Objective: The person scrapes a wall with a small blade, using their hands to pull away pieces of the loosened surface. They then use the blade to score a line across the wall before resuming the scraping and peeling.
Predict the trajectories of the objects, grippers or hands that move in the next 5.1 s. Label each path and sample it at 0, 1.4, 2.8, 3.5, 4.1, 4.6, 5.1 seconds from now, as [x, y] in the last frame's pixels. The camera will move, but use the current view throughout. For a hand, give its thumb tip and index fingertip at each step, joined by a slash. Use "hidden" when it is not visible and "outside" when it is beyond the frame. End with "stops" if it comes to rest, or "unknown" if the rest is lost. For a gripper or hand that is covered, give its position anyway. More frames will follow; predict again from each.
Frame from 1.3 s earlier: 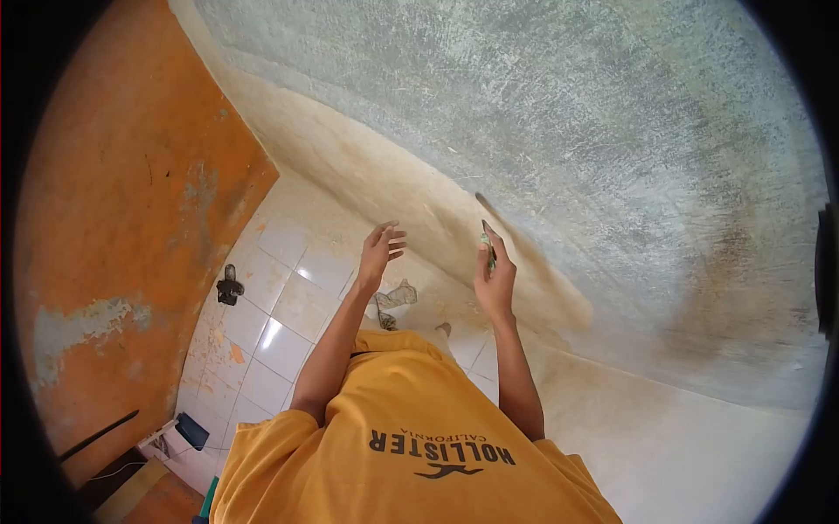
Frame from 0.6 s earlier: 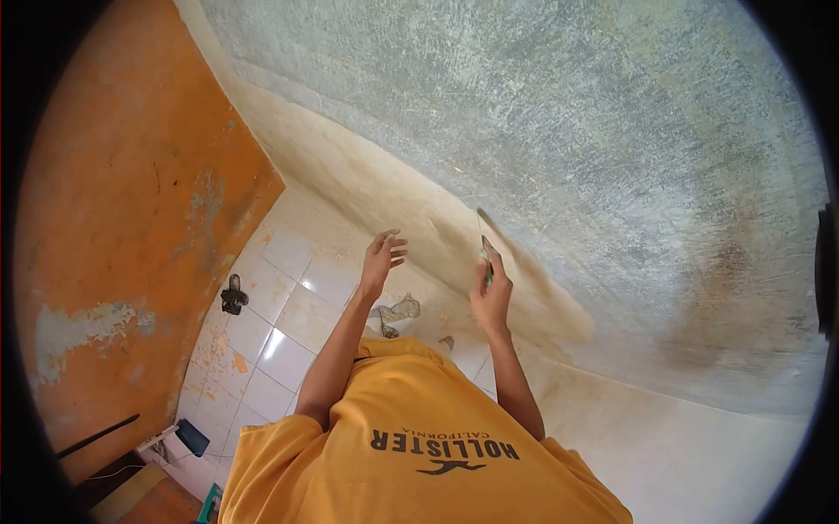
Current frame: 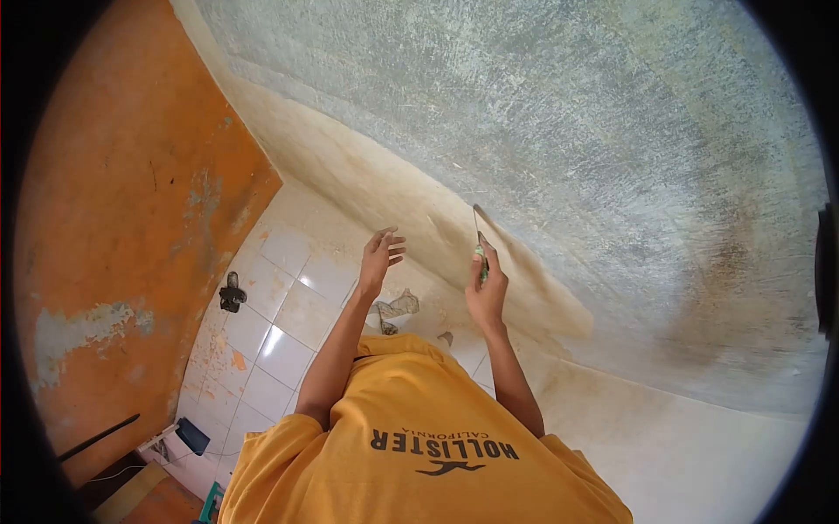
green-handled scraper blade: [480, 245] [469, 238] [462, 231] [476, 241] [473, 253] [476, 241] [495, 249]
left hand: [390, 233]/[398, 229] [384, 240]/[392, 236] [378, 236]/[386, 232] [431, 244]/[440, 239] [466, 251]/[455, 232] [483, 241]/[466, 221] [500, 255]/[483, 232]
right hand: [479, 258]/[481, 241] [470, 249]/[472, 231] [461, 245]/[464, 228] [472, 250]/[477, 232] [486, 262]/[495, 233] [539, 283]/[534, 262] [551, 282]/[538, 263]

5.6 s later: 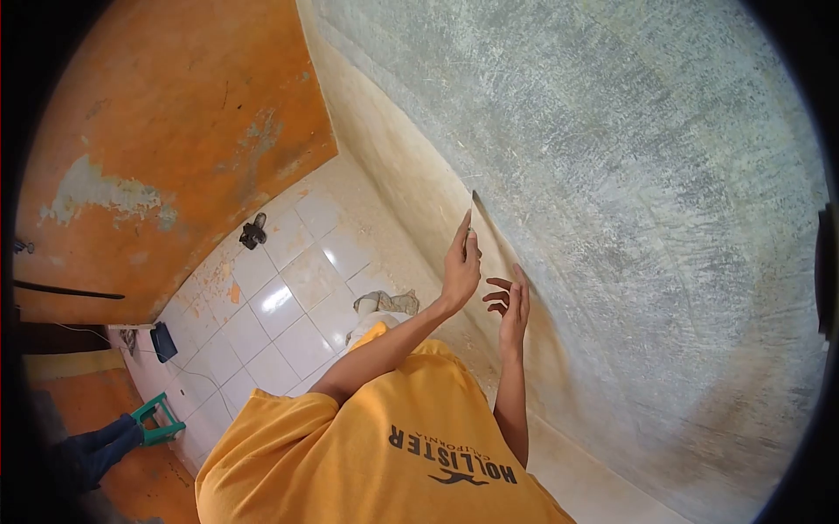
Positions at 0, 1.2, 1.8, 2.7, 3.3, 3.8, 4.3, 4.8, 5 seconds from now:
green-handled scraper blade: [472, 227] [457, 206] [446, 196] [443, 189] [446, 196] [443, 196] [439, 194] stops
left hand: [472, 232]/[466, 211] [459, 214]/[456, 199] [448, 200]/[449, 187] [445, 195]/[444, 181] [447, 200]/[451, 188] [442, 195]/[443, 185] [442, 197]/[443, 186] [441, 194]/[442, 182] [439, 190]/[442, 177]
right hand: [518, 283]/[513, 266] [509, 273]/[505, 258] [507, 268]/[502, 255] [496, 253]/[494, 242] stops

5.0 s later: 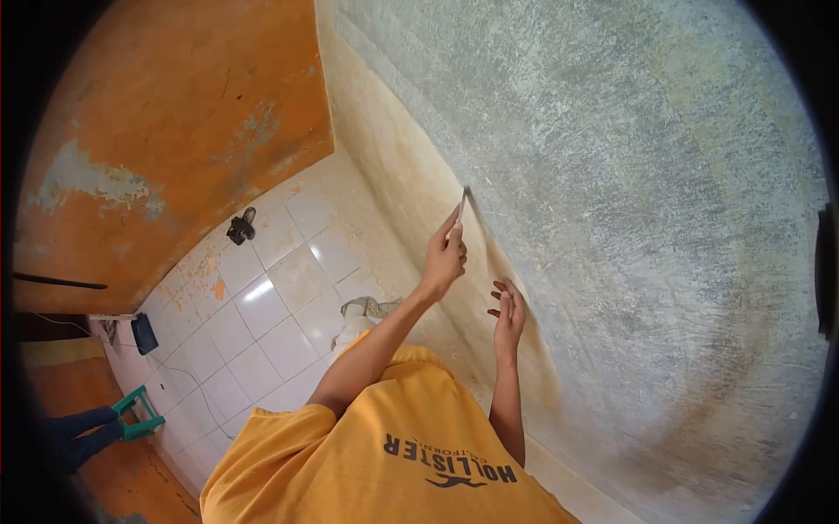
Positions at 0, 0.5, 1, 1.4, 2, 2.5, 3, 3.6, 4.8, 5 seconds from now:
green-handled scraper blade: [459, 221] [462, 226] [449, 208] [450, 207] [440, 194] [437, 188] [430, 175] [420, 161] [414, 154] [421, 163]
left hand: [462, 226]/[463, 210] [460, 225]/[462, 211] [450, 210]/[452, 196] [449, 208]/[450, 194] [440, 195]/[442, 183] [437, 190]/[441, 178] [430, 177]/[434, 166] [420, 160]/[424, 153] [416, 153]/[418, 145] [422, 163]/[425, 153]
right hand: [505, 291]/[505, 278] [501, 290]/[501, 276] [499, 283]/[497, 271] [495, 281]/[496, 268] [484, 267]/[485, 256] [483, 272]/[484, 262] [485, 262]/[486, 251] [481, 260]/[484, 250] [464, 262]/[466, 253] [462, 264]/[466, 254]

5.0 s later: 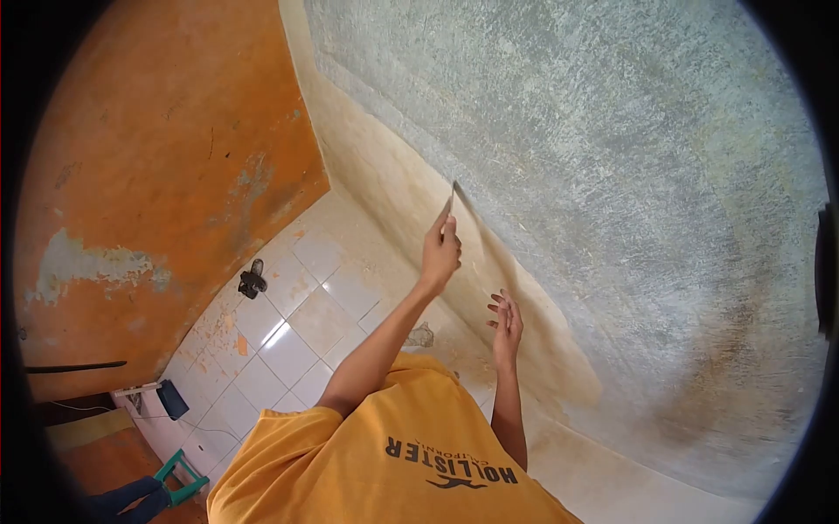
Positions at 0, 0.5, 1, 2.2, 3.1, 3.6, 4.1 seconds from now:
green-handled scraper blade: [450, 215] [415, 182] [424, 282] [430, 309] [342, 192] [324, 172] [362, 130]
left hand: [453, 216]/[450, 203] [423, 181]/[419, 173] [431, 281]/[429, 273] [308, 296]/[318, 287] [253, 224]/[264, 221] [325, 156]/[336, 157] [361, 128]/[364, 122]
right hand: [503, 303]/[502, 291] [504, 293]/[503, 281] [471, 310]/[466, 299] [428, 316]/[426, 308] [332, 198]/[356, 186] [328, 181]/[348, 165] [411, 169]/[426, 162]

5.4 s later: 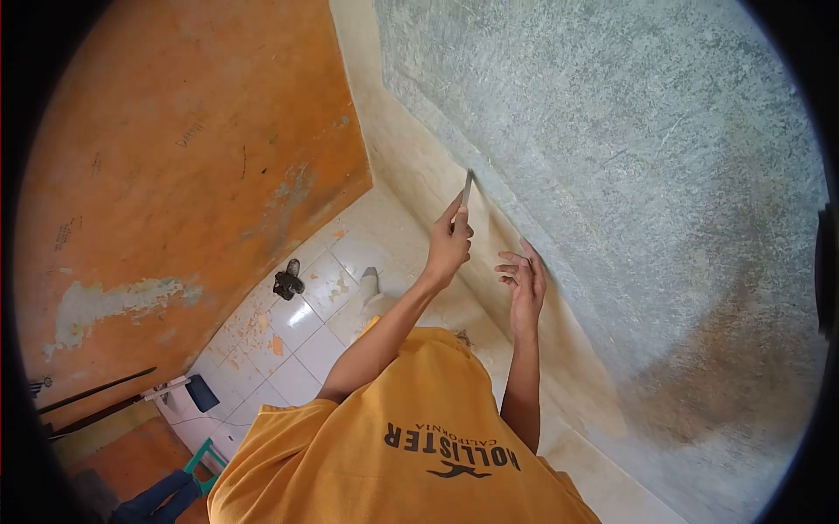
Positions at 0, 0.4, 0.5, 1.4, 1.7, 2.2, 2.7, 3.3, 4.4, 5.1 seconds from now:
green-handled scraper blade: [464, 207] [456, 197] [465, 207] [469, 209] [468, 208] [461, 203] [464, 207] [459, 198] [448, 195] [445, 188]
left hand: [461, 204]/[459, 191] [460, 201]/[460, 190] [466, 207]/[465, 196] [474, 211]/[471, 200] [468, 206]/[465, 194] [465, 202]/[463, 191] [471, 208]/[469, 195] [466, 202]/[465, 189] [450, 205]/[446, 186] [450, 191]/[447, 178]

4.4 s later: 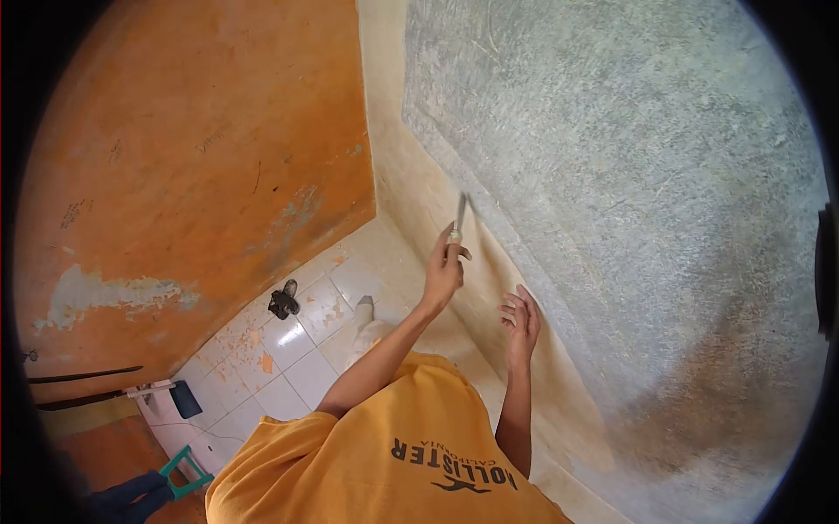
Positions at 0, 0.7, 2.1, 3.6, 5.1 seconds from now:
green-handled scraper blade: [456, 232] [453, 225] [441, 206] [437, 197] [425, 185]
left hand: [457, 242]/[454, 223] [458, 228]/[456, 216] [446, 209]/[443, 198] [441, 203]/[442, 194] [427, 187]/[429, 180]
right hand: [521, 301]/[519, 288] [514, 291]/[511, 278] [512, 294]/[510, 281] [496, 277]/[495, 265] [497, 279]/[495, 266]

